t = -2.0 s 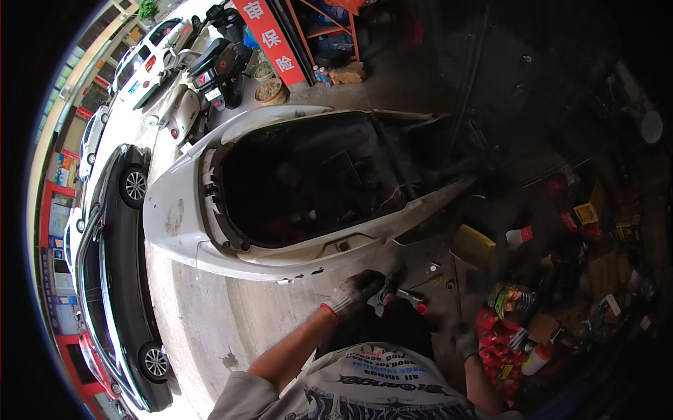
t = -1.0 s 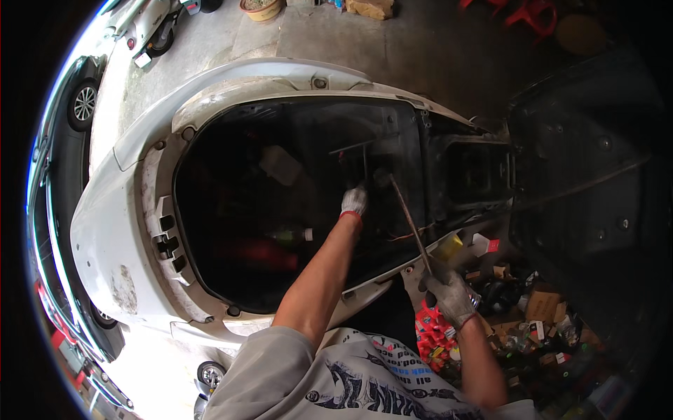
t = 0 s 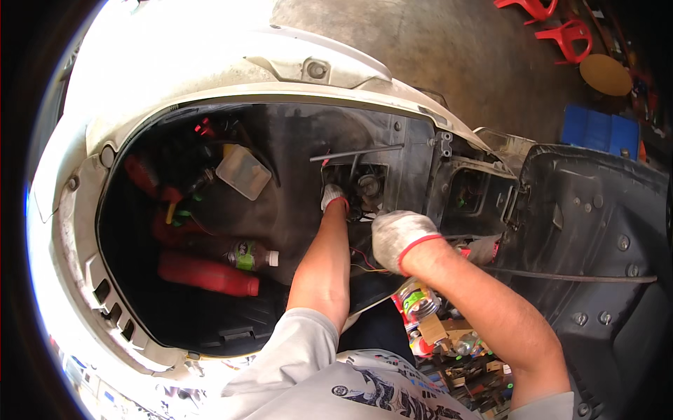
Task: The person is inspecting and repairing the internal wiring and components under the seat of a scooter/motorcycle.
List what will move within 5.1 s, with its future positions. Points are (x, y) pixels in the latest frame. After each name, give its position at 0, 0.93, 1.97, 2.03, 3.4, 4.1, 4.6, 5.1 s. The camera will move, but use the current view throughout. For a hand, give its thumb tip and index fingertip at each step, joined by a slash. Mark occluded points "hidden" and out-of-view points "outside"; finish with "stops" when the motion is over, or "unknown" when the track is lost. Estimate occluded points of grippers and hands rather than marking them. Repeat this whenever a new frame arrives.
long rusty metal pipe: (379, 217) (365, 216) (374, 226) (373, 226) (351, 224) (352, 216) (354, 221) (351, 227)
left hand: (337, 182)/(333, 187) (323, 174)/(341, 179) (337, 178)/(324, 171) (345, 175)/(334, 174) (307, 167)/(317, 170) (359, 157)/(341, 139) (354, 165)/(352, 150) (344, 164)/(347, 152)
right hand: (382, 242)/(385, 238) (372, 253)/(372, 249) (361, 242)/(354, 243) (368, 250)/(362, 257) (343, 242)/(339, 239) (336, 234)/(331, 235) (351, 233)/(349, 228) (344, 235)/(350, 239)

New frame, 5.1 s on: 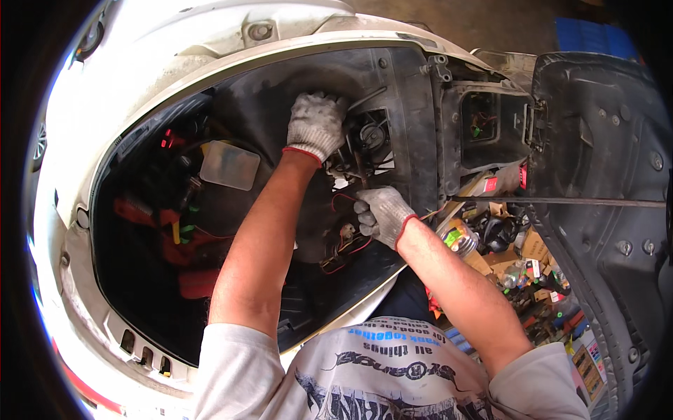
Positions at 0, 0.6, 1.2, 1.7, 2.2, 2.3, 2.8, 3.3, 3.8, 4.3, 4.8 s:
long rusty metal pipe: (366, 185) (382, 177) (371, 184) (371, 186) (370, 188) (370, 186) (362, 174) (340, 210) (372, 190) (384, 188) (369, 192)
right hand: (360, 195)/(367, 199) (380, 192)/(394, 193) (370, 195)/(378, 200) (370, 211)/(366, 205) (370, 216)/(369, 210) (369, 214)/(369, 208) (355, 193)/(355, 189) (318, 235)/(323, 237) (371, 218)/(373, 225) (384, 209)/(388, 217) (368, 223)/(367, 224)

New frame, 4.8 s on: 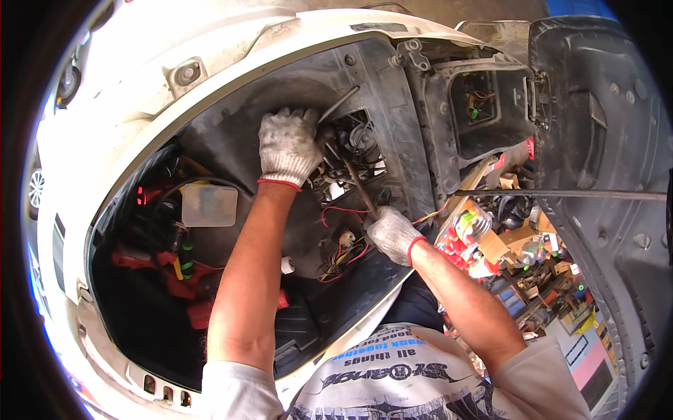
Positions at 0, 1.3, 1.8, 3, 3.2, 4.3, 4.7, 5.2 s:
long rusty metal pipe: (365, 195) (366, 202) (362, 205) (372, 207) (367, 209) (343, 216) (331, 224) (337, 221)
T-handle socket wrench: (317, 124) (322, 126) (322, 127) (347, 123) stops
left hand: (324, 134)/(313, 118) (320, 132)/(305, 119) (320, 133)/(305, 120) (345, 145)/(335, 139) (346, 144)/(338, 141) (341, 143)/(338, 137) (338, 141)/(333, 136) (345, 140)/(332, 137)
right hand: (367, 229)/(367, 229) (355, 210)/(358, 213) (354, 214)/(355, 221) (369, 220)/(369, 222) (365, 225)/(362, 226) (341, 232)/(341, 232) (323, 228)/(327, 229) (327, 244)/(328, 240)

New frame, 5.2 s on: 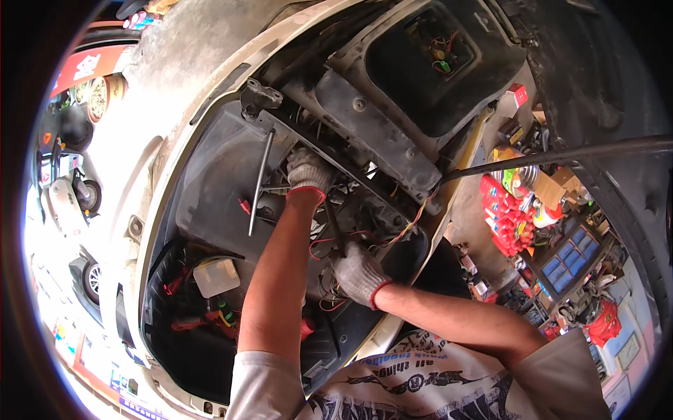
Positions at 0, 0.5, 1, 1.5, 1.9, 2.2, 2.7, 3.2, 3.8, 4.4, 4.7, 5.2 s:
long rusty metal pipe: (340, 244) (346, 236) (356, 226) (353, 230) (351, 232) (345, 231) (342, 229) (342, 237) (341, 233) (328, 243) stops
left hand: (324, 158)/(313, 159) (325, 161)/(321, 155) (333, 158)/(329, 144) (324, 155)/(315, 141) (328, 149)/(319, 129) (330, 152)/(318, 136) (329, 148)/(320, 135) (322, 151)/(320, 137) (317, 162)/(314, 152) (308, 173)/(307, 162) (310, 174)/(307, 164) (315, 172)/(313, 164)
right hand: (335, 269)/(337, 264) (343, 256)/(348, 248) (355, 243)/(359, 245) (355, 242)/(356, 247) (349, 239)/(347, 245) (343, 246)/(343, 250) (338, 248)/(342, 250) (337, 258)/(343, 251) (336, 252)/(343, 252) (326, 264)/(328, 264) (326, 265)/(332, 260) (326, 265)/(333, 261)

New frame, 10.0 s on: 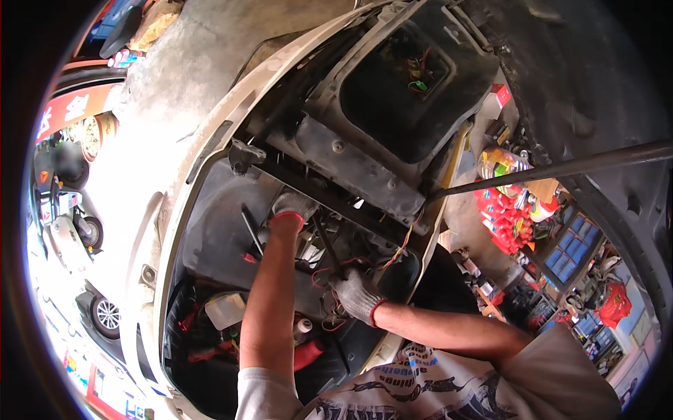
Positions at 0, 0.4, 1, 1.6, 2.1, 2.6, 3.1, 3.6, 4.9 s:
long rusty metal pipe: (334, 264) (342, 267) (377, 273) (372, 276) (379, 268) (385, 273) (425, 264) (465, 236) (449, 321)
left hand: (317, 190)/(313, 177) (309, 192)/(314, 180) (322, 194)/(313, 183) (320, 193)/(312, 182) (324, 198)/(312, 183) (320, 193)/(301, 179) (314, 210)/(288, 197) (316, 282)/(298, 269) (374, 306)/(358, 289)
right hand: (329, 280)/(334, 283) (342, 297)/(343, 299) (402, 315)/(410, 308) (413, 316)/(416, 310) (416, 314)/(422, 308) (437, 312)/(441, 306) (477, 299)/(479, 294) (493, 283)/(494, 283) (444, 329)/(442, 333)

